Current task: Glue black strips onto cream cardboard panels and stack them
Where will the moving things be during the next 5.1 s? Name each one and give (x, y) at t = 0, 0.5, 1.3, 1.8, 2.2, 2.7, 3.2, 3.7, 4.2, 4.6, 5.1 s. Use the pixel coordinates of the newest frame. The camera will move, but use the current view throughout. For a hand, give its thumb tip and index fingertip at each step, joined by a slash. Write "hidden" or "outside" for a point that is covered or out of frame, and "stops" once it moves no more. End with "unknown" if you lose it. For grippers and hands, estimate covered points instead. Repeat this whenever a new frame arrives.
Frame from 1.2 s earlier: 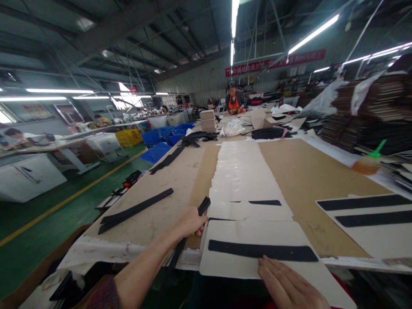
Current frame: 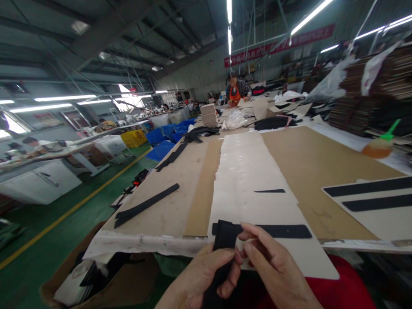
bundle of black strips: (222, 257) (231, 259) (237, 246) (238, 245) (236, 247) (226, 244) (220, 250) (187, 252) (200, 247) stops
black strip: hidden hidden hidden hidden hidden (244, 245) (261, 247) (275, 208) (245, 209) (244, 210) (247, 212)
left hand: (236, 250)/(241, 263) (247, 251)/(249, 281) (255, 248)/(256, 283) (254, 244)/(256, 279) (251, 243)/(254, 271) (245, 240)/(251, 254) (241, 262)/(233, 266) (199, 244)/(217, 235) (212, 243)/(223, 226) stops
right hand: (250, 246)/(240, 233) (255, 249)/(245, 232) (262, 248)/(253, 244) (259, 245)/(247, 230) (260, 247)/(249, 239) (266, 220)/(261, 219) (288, 212)/(282, 214) (259, 204)/(262, 207) (229, 206)/(229, 208) (227, 208)/(227, 210) (227, 209)/(227, 211)

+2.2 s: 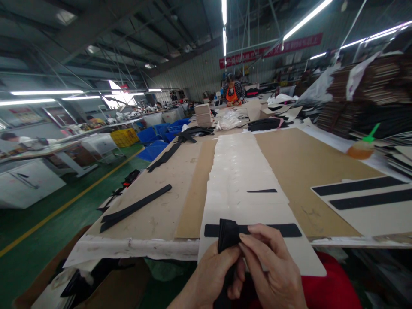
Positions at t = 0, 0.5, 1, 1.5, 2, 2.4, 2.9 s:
bundle of black strips: (227, 249) (218, 246) (211, 253) (177, 256) (191, 250) stops
black strip: hidden (235, 247) (252, 248) (266, 208) (238, 210) (236, 210) (239, 213)
left hand: (243, 243)/(245, 273) (237, 242)/(242, 255) (232, 264)/(224, 269) (190, 247)/(209, 237) (204, 246)/(215, 227) (207, 247)/(215, 228) (204, 249)/(215, 231)
right hand: (251, 248)/(241, 240) (257, 220)/(253, 219) (278, 212)/(273, 213) (251, 204)/(254, 207) (222, 207)/(222, 209) (219, 209)/(220, 211) (220, 209)/(220, 212)

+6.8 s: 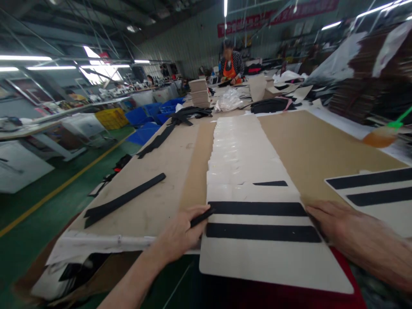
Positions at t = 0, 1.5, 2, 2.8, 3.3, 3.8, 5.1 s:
bundle of black strips: (196, 221) hidden hidden (122, 283) (125, 285) (128, 284) (131, 283)
cream panel with black back: (265, 239) (342, 242) (254, 241) (172, 231) (178, 230) stops
right hand: (321, 224)/(299, 213) outside/(377, 224) (263, 245)/(259, 213) (180, 208)/(176, 195) (165, 212)/(152, 212) (167, 217)/(150, 218) (162, 223)/(142, 232)

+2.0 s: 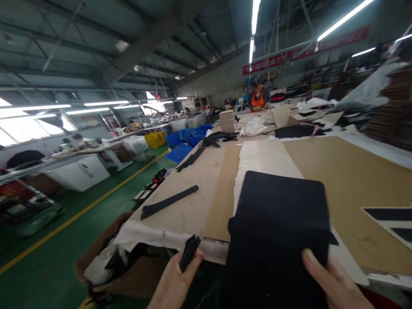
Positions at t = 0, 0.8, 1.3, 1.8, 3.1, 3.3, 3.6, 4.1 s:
bundle of black strips: hidden (172, 261) (172, 265) (173, 265) (175, 266) (175, 265) (158, 258) (175, 277)
cream panel with black back: (280, 240) (209, 229) (212, 231) (212, 230) (212, 230) (214, 229) (208, 230) (208, 229)
right hand: (288, 241)/(285, 223) (214, 212)/(211, 201) (201, 215)/(190, 214) (202, 219)/(188, 218) (199, 223)/(183, 227) (197, 211)/(187, 206) (196, 205)/(206, 211) (198, 233)/(181, 233)

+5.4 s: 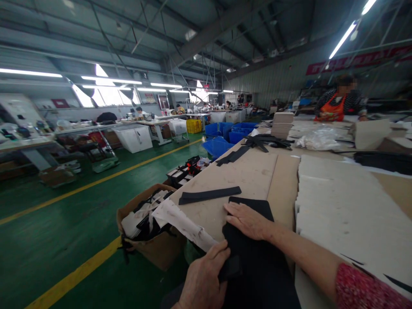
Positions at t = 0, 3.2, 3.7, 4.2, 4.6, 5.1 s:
bundle of black strips: (222, 271) hidden hidden (286, 276) (291, 302) outside
cream panel with black back: (259, 251) outside outside outside stops
cream panel with black strip: (351, 283) (351, 283) (351, 283) outside outside outside

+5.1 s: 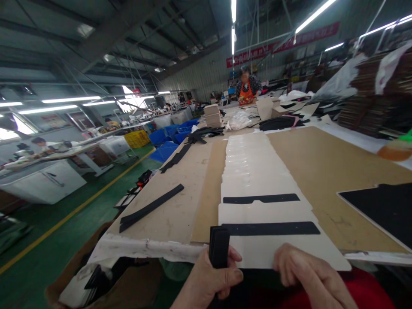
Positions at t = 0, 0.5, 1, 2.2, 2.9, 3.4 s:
bundle of black strips: (219, 253) (228, 254) (221, 249) (202, 258) (210, 251) (211, 251)
black strip: hidden hidden (238, 249) (272, 201) (252, 206) (253, 209)
left hand: (244, 272)/(237, 259) (252, 277)/(248, 268) (241, 245)/(248, 256) (217, 247)/(233, 233) (233, 237)/(236, 226) (232, 243)/(236, 226)
right hand: (284, 259)/(282, 279) (243, 266)/(239, 234) (258, 219)/(260, 229) (252, 196)/(255, 201) (230, 205)/(231, 210) (230, 206)/(230, 212)

